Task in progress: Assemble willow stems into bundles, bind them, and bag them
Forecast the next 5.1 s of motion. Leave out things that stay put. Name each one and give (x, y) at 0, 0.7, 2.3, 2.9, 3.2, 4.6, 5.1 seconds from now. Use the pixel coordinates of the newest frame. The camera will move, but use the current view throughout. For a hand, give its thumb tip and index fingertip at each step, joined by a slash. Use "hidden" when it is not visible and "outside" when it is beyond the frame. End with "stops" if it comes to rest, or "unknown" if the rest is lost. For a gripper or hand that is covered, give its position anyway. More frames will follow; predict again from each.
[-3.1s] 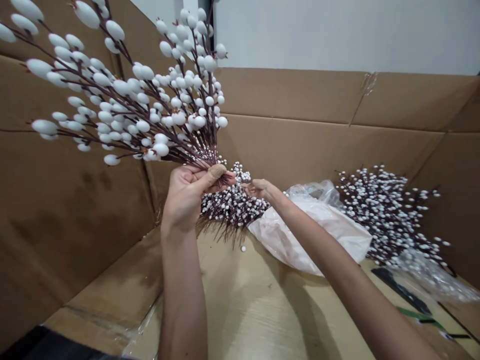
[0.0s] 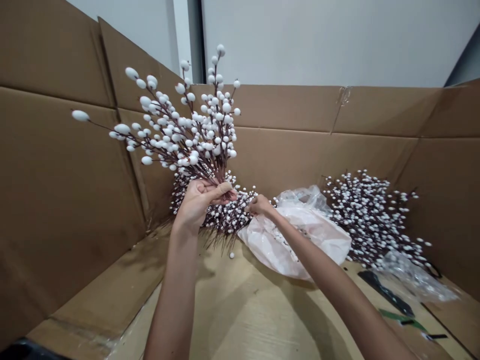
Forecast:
bundle of white-budded willow stems: (187, 135) (242, 137) (240, 127) (228, 126) (220, 127) (149, 120) (150, 119)
white-budded willow stem: (241, 202) (283, 84) hidden hidden hidden hidden hidden
left hand: (236, 185)/(233, 191) (277, 206)/(271, 216) (275, 211)/(265, 208) (264, 206)/(259, 205) (255, 198)/(251, 197) (218, 178)/(215, 185) (218, 178)/(214, 186)
right hand: (243, 203)/(246, 205) (264, 187)/(268, 181) (252, 199)/(270, 197) (241, 193)/(259, 193) (240, 189)/(250, 189) unknown

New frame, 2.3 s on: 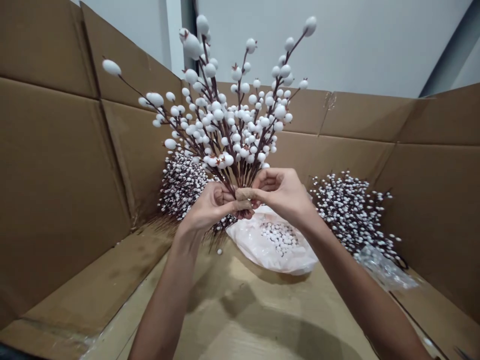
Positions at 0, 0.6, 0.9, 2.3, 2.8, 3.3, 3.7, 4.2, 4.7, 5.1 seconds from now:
bundle of white-budded willow stems: (225, 125) (214, 124) (206, 125) (132, 114) (133, 112) (149, 111) (150, 113) (197, 128) (225, 126) (224, 125)
white-budded willow stem: hidden hidden hidden hidden hidden hidden (240, 179) (277, 109) (271, 100) (288, 108)
left hand: (257, 207)/(249, 204) (248, 202)/(243, 202) (240, 195)/(236, 194) (203, 174)/(201, 181) (203, 175)/(200, 182) (212, 178)/(209, 185) (213, 178)/(208, 184) (232, 184)/(228, 193) (257, 199)/(255, 206) (258, 200)/(257, 204)
right hand: (236, 195)/(253, 194) (227, 189)/(244, 190) (227, 185)/(236, 186) unknown

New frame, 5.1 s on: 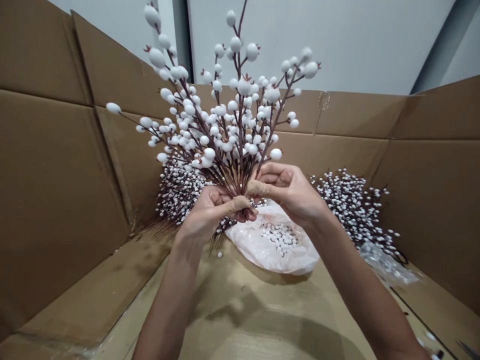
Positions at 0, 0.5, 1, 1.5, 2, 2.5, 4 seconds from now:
bundle of white-budded willow stems: (219, 128) (213, 127) (189, 145) (140, 137) (122, 131) (126, 131) (220, 126)
white-budded willow stem: hidden hidden hidden hidden hidden (243, 168) (294, 149)
left hand: (256, 202)/(255, 206) (255, 204)/(254, 206) (223, 184)/(217, 186) (195, 174)/(191, 180) (187, 173)/(185, 180) (192, 174)/(190, 182) (260, 205)/(251, 202)
right hand: (247, 188)/(253, 183) (237, 188)/(248, 184) (231, 184)/(234, 190) (218, 205)/(220, 203) (194, 213)/(198, 216) (233, 183)/(237, 186) (239, 182)/(242, 184)

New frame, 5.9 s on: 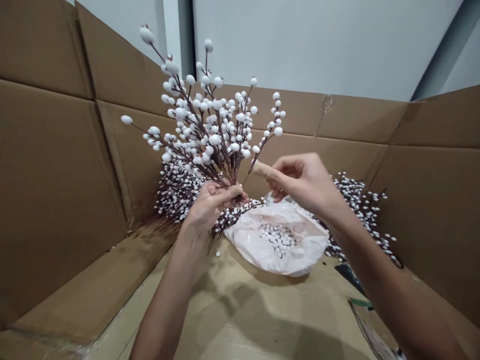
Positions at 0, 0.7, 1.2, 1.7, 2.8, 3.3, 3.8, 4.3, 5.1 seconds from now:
bundle of white-budded willow stems: (209, 132) (217, 128) (230, 129) (229, 128) (214, 120) (224, 128) (225, 127) (224, 123) (235, 134)
white-budded willow stem: (265, 138) (287, 124) (261, 124) hidden hidden hidden hidden hidden hidden
left hand: (249, 190)/(242, 193) (256, 198)/(251, 202) (260, 201)/(254, 206) (263, 206)/(258, 206) (263, 208)/(256, 202) (259, 200)/(255, 202) (260, 198)/(254, 198) (262, 208)/(256, 206) (259, 211)/(254, 209)
right hand: (249, 173)/(260, 185) (251, 171)/(261, 174) (244, 184)/(252, 184) (239, 192)/(254, 191) (233, 198)/(251, 199) (243, 172)/(250, 175) (248, 167)/(252, 168) (238, 195)/(249, 190) (237, 199)/(252, 197)

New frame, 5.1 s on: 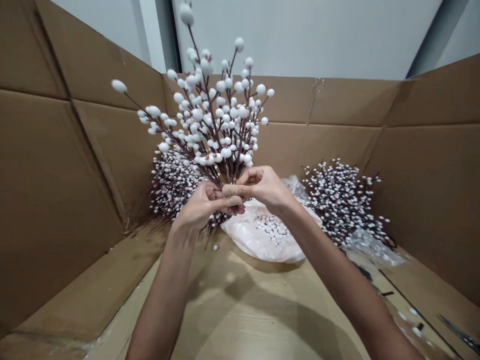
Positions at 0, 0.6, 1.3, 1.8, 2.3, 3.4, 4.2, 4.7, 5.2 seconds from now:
bundle of white-budded willow stems: (216, 125) (238, 147) (327, 211) hidden hidden hidden hidden hidden outside
left hand: (247, 202)/(242, 201) (262, 197)/(252, 200) (350, 345)/(309, 316) unknown
right hand: (222, 191)/(240, 189) (275, 198)/(271, 201) (359, 259)/(307, 251) unknown

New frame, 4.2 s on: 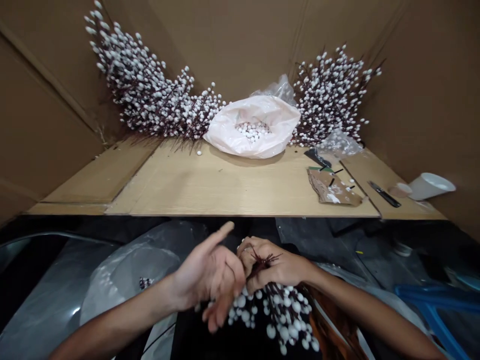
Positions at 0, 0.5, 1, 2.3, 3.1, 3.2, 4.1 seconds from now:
bundle of white-budded willow stems: (270, 300) (257, 292) (254, 287) (240, 286) (235, 289) (236, 289) (240, 289)
left hand: (232, 227)/(236, 295) (261, 250)/(284, 244) (268, 246)/(275, 259) (263, 238)/(257, 263) (270, 245)/(260, 270) (272, 246)/(260, 270) (271, 248)/(266, 276)
right hand: (243, 297)/(249, 286) (251, 282)/(244, 276) (236, 264)/(232, 263) (262, 251)/(249, 218) (263, 249)/(250, 240) (264, 250)/(251, 241) (270, 243)/(255, 243)

